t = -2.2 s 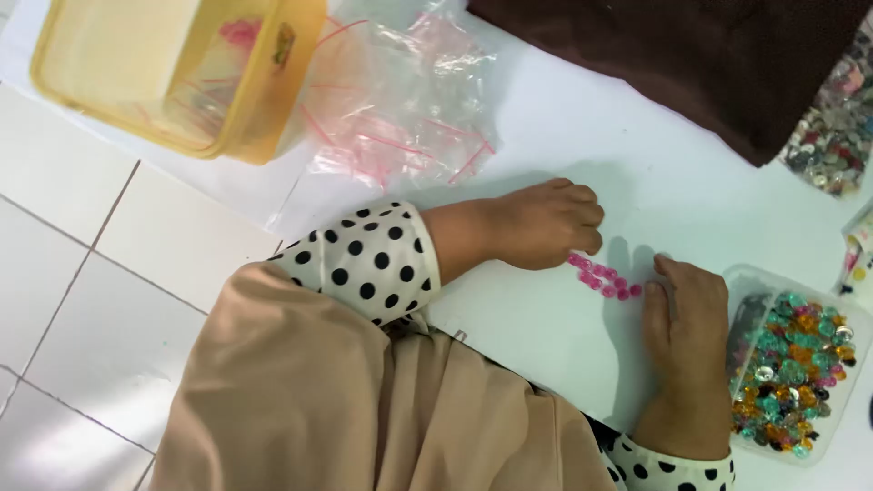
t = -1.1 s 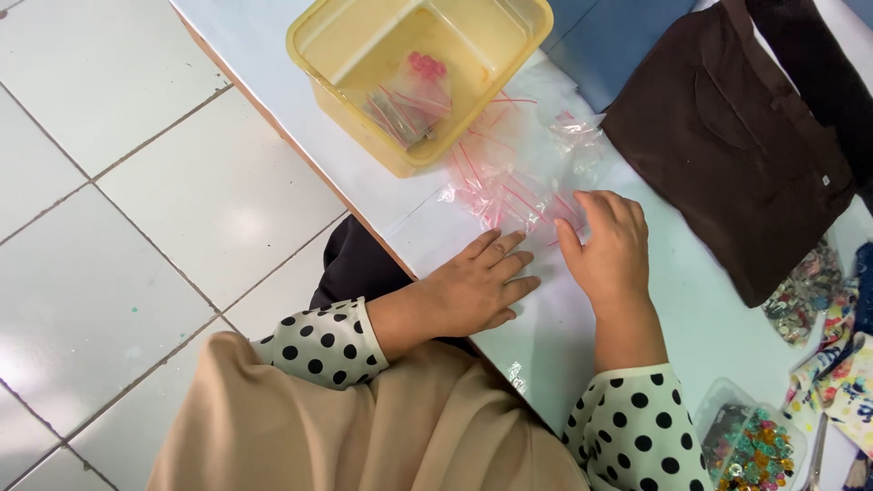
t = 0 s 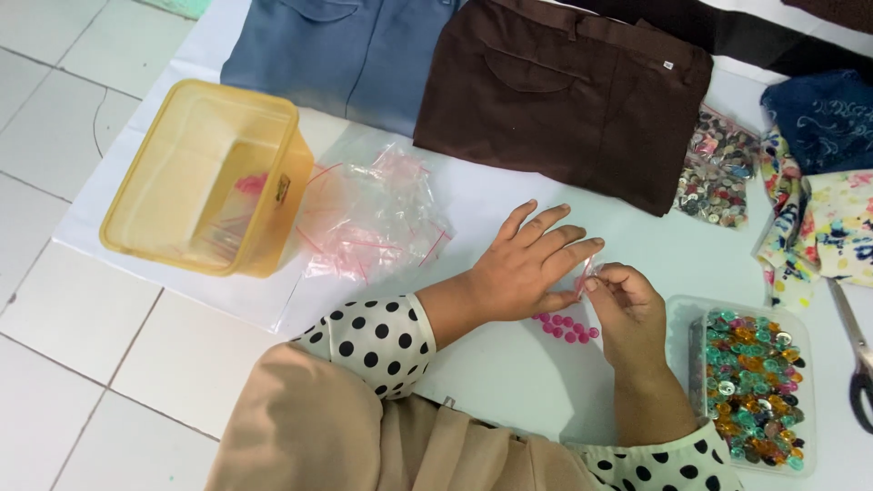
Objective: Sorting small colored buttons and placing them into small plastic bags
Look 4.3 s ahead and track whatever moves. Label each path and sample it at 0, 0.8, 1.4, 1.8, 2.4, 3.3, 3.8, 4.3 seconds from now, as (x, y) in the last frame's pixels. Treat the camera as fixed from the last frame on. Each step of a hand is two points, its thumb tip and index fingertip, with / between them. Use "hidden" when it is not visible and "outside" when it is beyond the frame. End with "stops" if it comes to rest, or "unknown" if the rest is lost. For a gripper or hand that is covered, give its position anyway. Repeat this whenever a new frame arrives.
small clear zip bag: (587, 276) (560, 269) (557, 270) (558, 292) (549, 267) (555, 279) (556, 286) (558, 297)
pink button: (593, 331) (593, 331) (591, 333) (617, 307) (528, 269) hidden hidden hidden
pink button: (567, 322) (567, 322) (567, 322) (567, 322) (567, 322) (568, 322) (596, 311) hidden
left hand: (576, 294)/(600, 243) (562, 289)/(568, 245) (561, 295)/(567, 247) (563, 321)/(577, 270) (557, 297)/(567, 243) (562, 305)/(574, 255) (562, 316)/(579, 265) (564, 330)/(582, 279)
right hand: (589, 280)/(593, 285) (601, 305)/(599, 298) (587, 339)/(596, 338) (609, 303)/(626, 300) (579, 329)/(576, 319) (574, 326)/(574, 320) (599, 309)/(602, 302) (601, 304)/(608, 293)

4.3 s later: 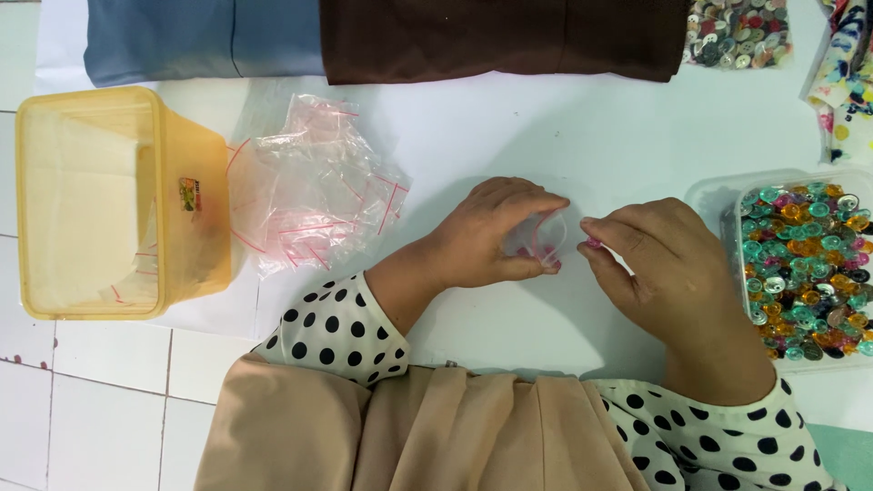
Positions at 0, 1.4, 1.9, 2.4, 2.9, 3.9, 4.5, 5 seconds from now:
small clear zip bag: (537, 236) (540, 247) (512, 190) (527, 218) (513, 193) (524, 214) (475, 152) (496, 188)
pink button: (524, 254) (524, 254) (524, 254) (524, 254) (524, 254) (524, 254) (524, 254) (541, 242)
left hand: (553, 272)/(563, 206) (548, 283)/(565, 217) (530, 231)/(527, 160) (550, 256)/(551, 189) (533, 230)/(530, 161) (548, 250)/(546, 183) (504, 181)/(485, 119) (522, 220)/(510, 149)
right hand: (587, 238)/(591, 225) (585, 247)/(574, 240) (556, 271)/(554, 252) (588, 241)/(590, 232) (566, 243)/(567, 229) (598, 222)/(600, 222) (540, 252)/(538, 237) (553, 250)/(536, 248)

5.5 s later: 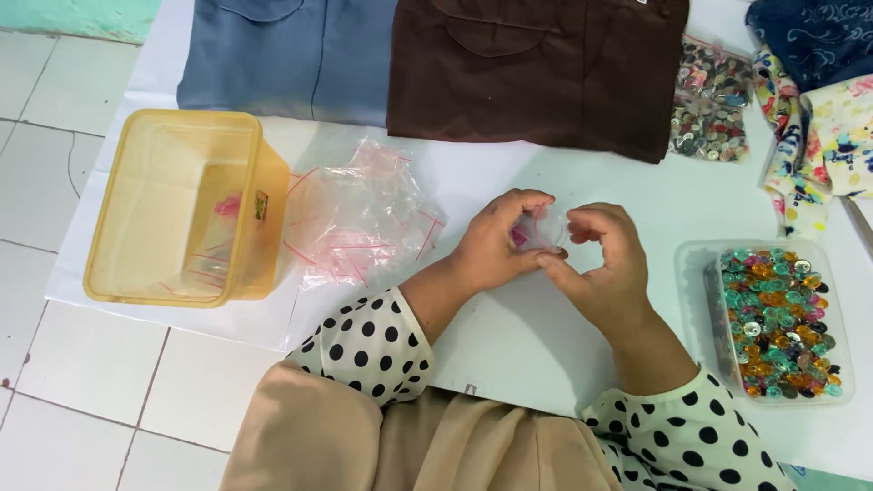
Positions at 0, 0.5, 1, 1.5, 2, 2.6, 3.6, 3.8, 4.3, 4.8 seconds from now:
small clear zip bag: (540, 229) (559, 245) (574, 239) (566, 218) (574, 208) (577, 218) (544, 260) stops
left hand: (558, 257)/(547, 202) (555, 236)/(554, 230) (570, 248)/(570, 250) (564, 243)/(559, 228) (568, 241)/(565, 213) (557, 237)/(564, 223) (533, 266)/(533, 263) (522, 265)/(532, 262) (509, 268)/(521, 266) (510, 279)/(524, 269)
right hand: (541, 252)/(574, 216) (571, 239)/(578, 224) (600, 231)/(614, 207) (582, 233)/(628, 175) (571, 242)/(598, 187) (574, 234)/(593, 194) (559, 279)/(553, 272) (557, 277)/(556, 268) (560, 269)/(563, 265) (566, 264)/(549, 264)

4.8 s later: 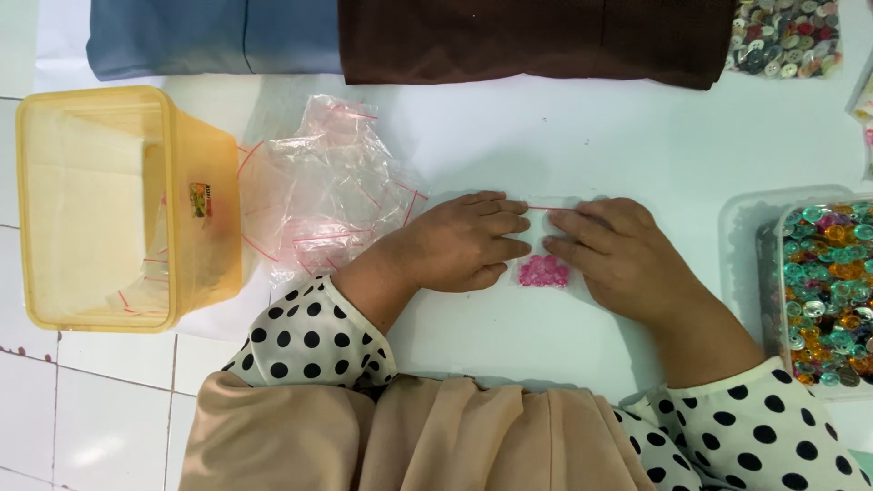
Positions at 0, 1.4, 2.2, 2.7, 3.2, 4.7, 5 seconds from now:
small clear zip bag: (547, 244) (548, 247) (540, 259) (537, 258) (387, 333) (98, 306) hidden
left hand: (504, 264)/(521, 251) (507, 276)/(519, 260) (555, 246)/(553, 249) (539, 248)/(538, 259) (326, 348)/(327, 349) (481, 460)/(491, 439) (616, 450)/(621, 443)
right hand: (572, 245)/(552, 244) (591, 251)/(568, 261) (601, 244)/(599, 233) (600, 258)/(596, 255) (404, 317)/(393, 334) (498, 437)/(491, 434) (722, 451)/(722, 439)

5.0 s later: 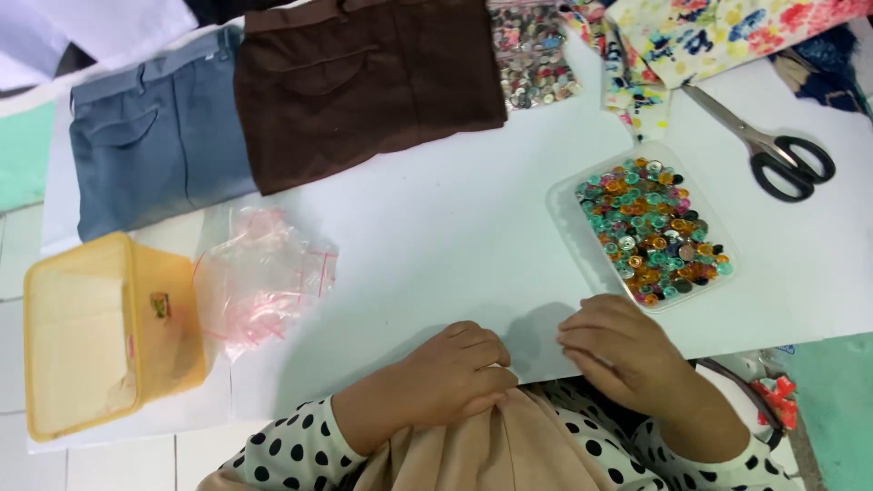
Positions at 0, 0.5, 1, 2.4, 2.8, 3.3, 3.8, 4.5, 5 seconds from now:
left hand: (506, 388)/(511, 381) (629, 273)/(629, 176) (627, 291)/(617, 185) (617, 270)/(607, 172) (615, 272)/(601, 170) (617, 268)/(599, 174) (614, 266)/(602, 173) (609, 268)/(601, 177) (607, 268)/(602, 182)
right hand: (567, 352)/(561, 341) (657, 235)/(650, 207) (649, 268)/(632, 245) (673, 240)/(645, 231) (598, 224)/(599, 194) (633, 188)/(605, 178) (689, 219)/(629, 200) (847, 273)/(835, 251) (781, 268)/(766, 253)

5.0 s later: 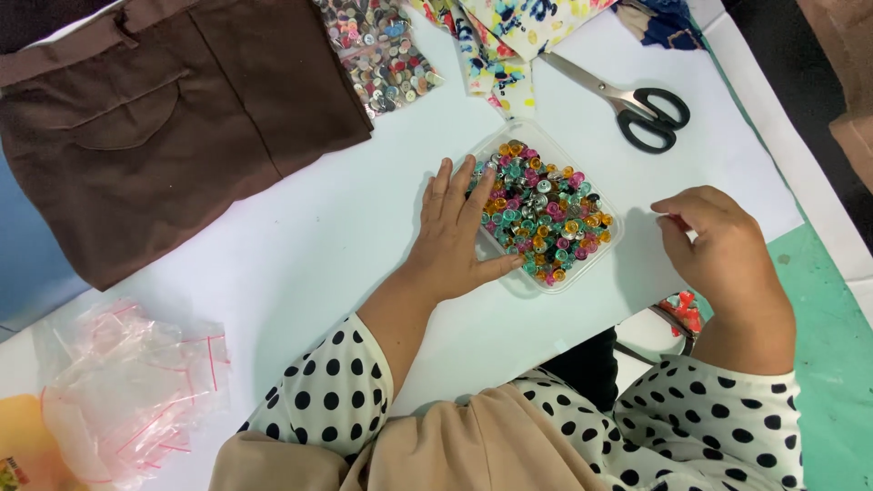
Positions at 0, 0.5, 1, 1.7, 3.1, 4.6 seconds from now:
left hand: (518, 259)/(490, 175) (516, 258)/(490, 174) (512, 258)/(498, 181) (538, 248)/(535, 236) (343, 289)/(347, 292) (488, 318)/(484, 297)
right hand: (670, 220)/(654, 210) (614, 215)/(593, 199) (559, 244)/(552, 231) (590, 243)/(589, 234) (373, 294)/(367, 287) (629, 249)/(624, 241)

